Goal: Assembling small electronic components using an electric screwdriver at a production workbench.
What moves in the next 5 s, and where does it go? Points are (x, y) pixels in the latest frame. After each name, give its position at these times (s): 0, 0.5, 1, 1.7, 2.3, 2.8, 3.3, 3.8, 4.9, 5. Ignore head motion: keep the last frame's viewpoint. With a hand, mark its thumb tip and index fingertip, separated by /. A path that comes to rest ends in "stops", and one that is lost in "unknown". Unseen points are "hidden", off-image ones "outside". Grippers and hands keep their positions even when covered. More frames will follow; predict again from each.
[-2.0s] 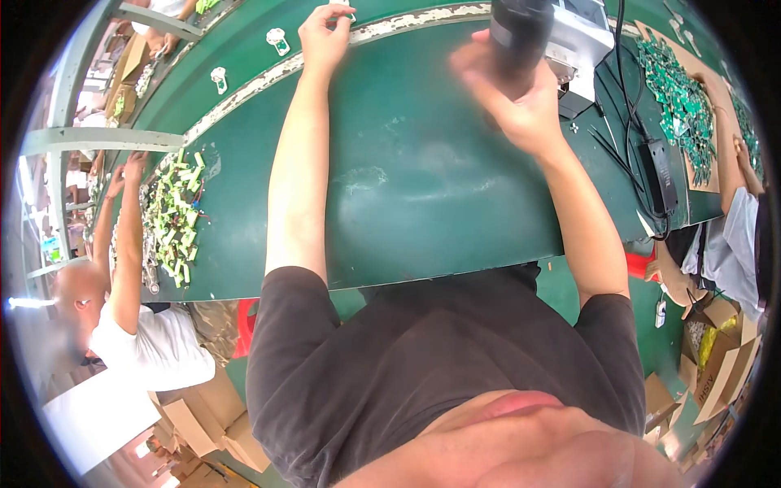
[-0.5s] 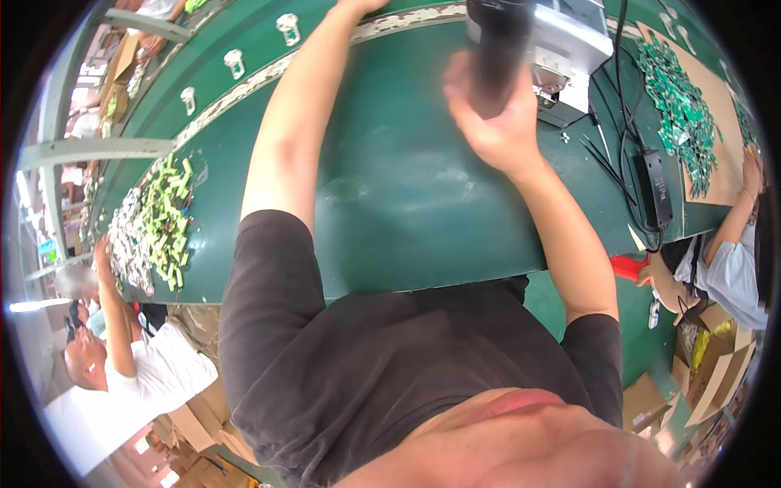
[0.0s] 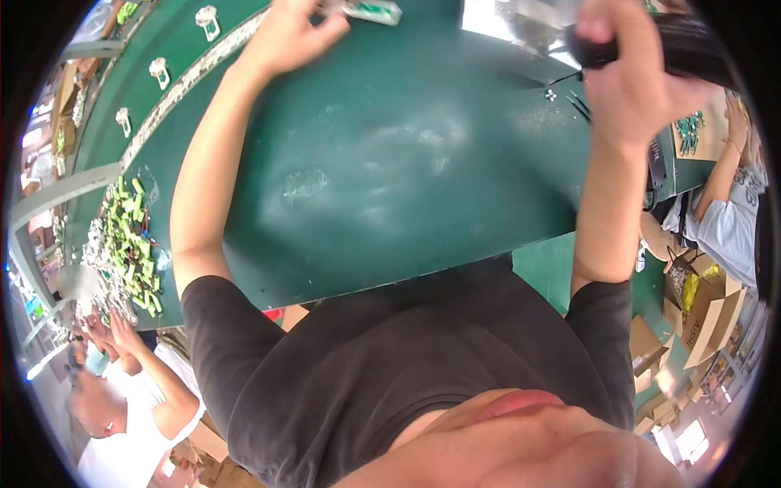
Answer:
black electric screwdriver: (653, 46) (571, 26) (514, 67) (498, 51) (550, 39) (620, 70) (588, 63) (488, 73) (547, 33) (548, 33)
clear housing with green circuit board: (364, 10) (439, 101) (449, 106) (438, 103) (139, 105) stops
clear housing with green circuit board: hidden hidden hidden hidden hidden hidden (427, 99) (425, 102) (186, 33) (144, 75)
left hand: (335, 18)/outside (430, 130)/(440, 105) (435, 134)/(443, 111) (439, 132)/(444, 106) outside outside (423, 132)/(423, 104) (430, 125)/(431, 108) outside outside

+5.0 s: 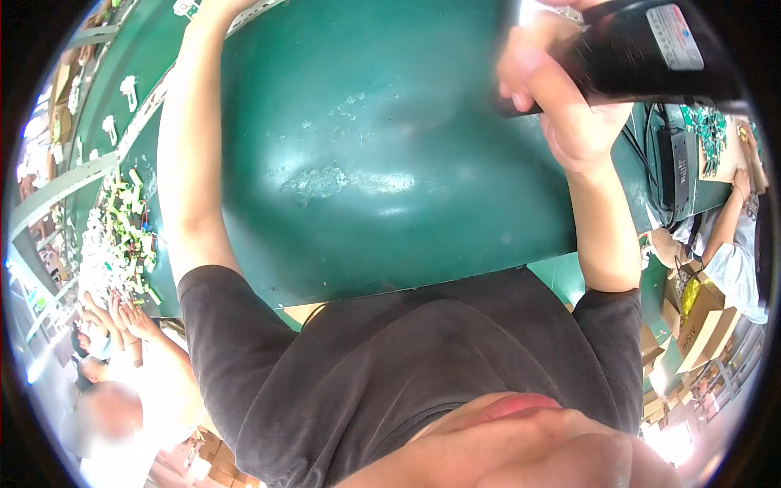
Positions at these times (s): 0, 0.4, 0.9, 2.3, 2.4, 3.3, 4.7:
black electric screwdriver: (622, 59) (678, 114) hidden (639, 98) (624, 69) (615, 33) (692, 117)
clear housing with green circuit board: hidden hidden (465, 82) (452, 87) (408, 15) outside outside
clear housing with green circuit board: hidden hidden hidden hidden hidden outside (483, 100)
left hand: outside (409, 36)/(407, 21) (465, 113)/(469, 79) (447, 106)/(458, 69) (418, 38)/outside outside (470, 140)/(473, 118)

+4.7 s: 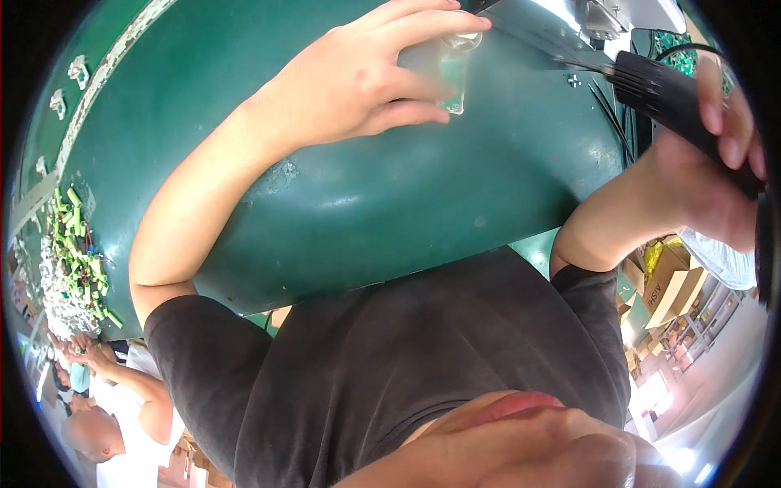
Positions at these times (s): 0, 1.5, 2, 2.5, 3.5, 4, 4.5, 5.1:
black electric screwdriver: (696, 112) (565, 60) (564, 51) (570, 49) (601, 38) hidden hidden (574, 121)
clear housing with green circuit board: (455, 68) (429, 76) (434, 71) (432, 75) (438, 79) (444, 82) (435, 74) (414, 89)
left hand: (439, 115)/(443, 89) (440, 113)/(444, 88) (439, 109)/(439, 91) (443, 111)/(439, 82) (444, 111)/(444, 77) (444, 111)/(443, 85) (433, 99)/(449, 76) (438, 102)/(457, 75)

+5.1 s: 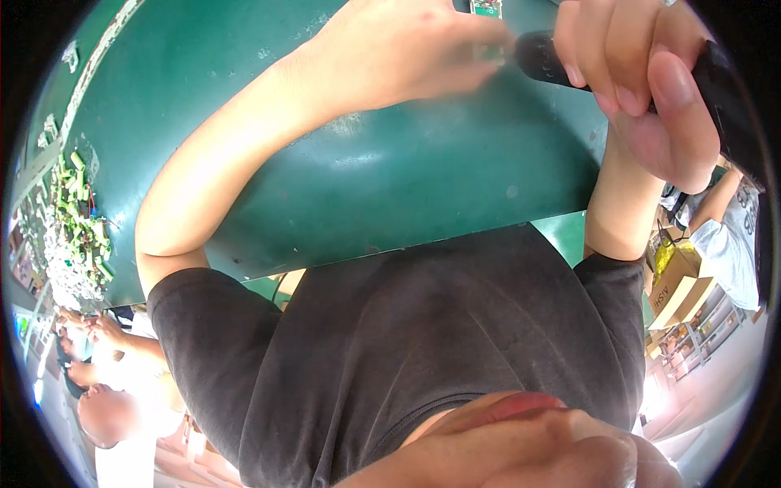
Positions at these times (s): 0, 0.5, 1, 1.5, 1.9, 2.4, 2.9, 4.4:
black electric screwdriver: (653, 85) (704, 103) hidden hidden hidden hidden (678, 55) hidden
clear housing with green circuit board: (487, 18) outside hidden hidden hidden hidden hidden hidden
clear housing with green circuit board: hidden hidden hidden hidden outside (490, 22) (495, 28) hidden
right hand: (691, 91)/(691, 62) (709, 120)/(701, 117) outside unknown

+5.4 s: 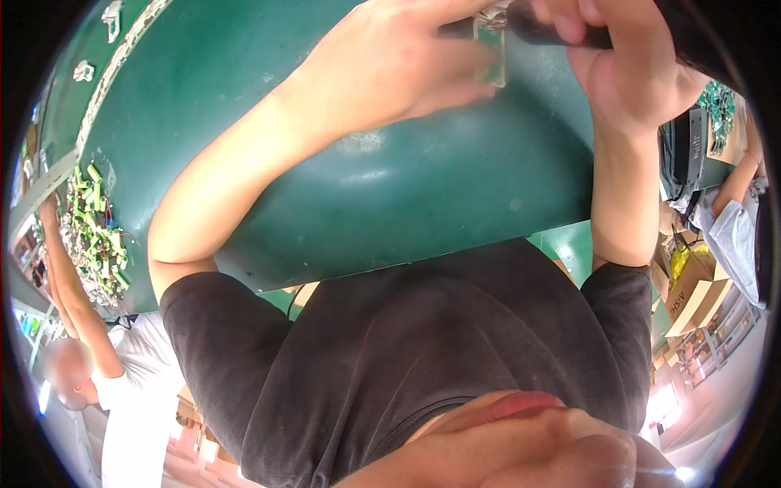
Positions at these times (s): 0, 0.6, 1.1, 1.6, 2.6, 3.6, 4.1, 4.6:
black electric screwdriver: (635, 27) (649, 8) (677, 39) (706, 79) (627, 28) (637, 48) (641, 58) (601, 37)
clear housing with green circuit board: (491, 44) outside hidden hidden hidden (70, 111) stops
clear housing with green circuit board: hidden hidden hidden (497, 38) (466, 17) (129, 45) (74, 86) (74, 86)

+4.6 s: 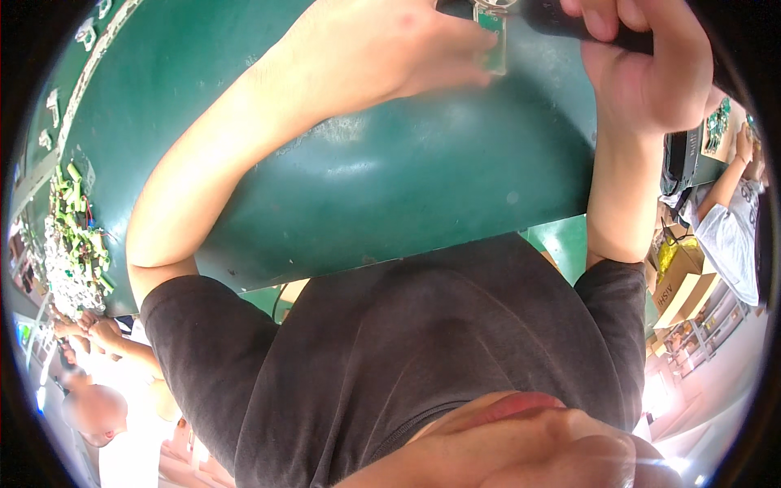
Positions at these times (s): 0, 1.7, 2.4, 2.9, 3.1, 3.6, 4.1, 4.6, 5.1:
black electric screwdriver: (635, 30) hidden (639, 42) (639, 39) (706, 57) outside hidden outside hidden
clear housing with green circuit board: hidden (503, 15) (499, 40) (493, 34) outside hidden hidden hidden hidden
left hand: (481, 74)/(486, 38) (477, 91)/(504, 77) (476, 71)/(492, 42) (476, 66)/(488, 36) (456, 12)/outside unknown

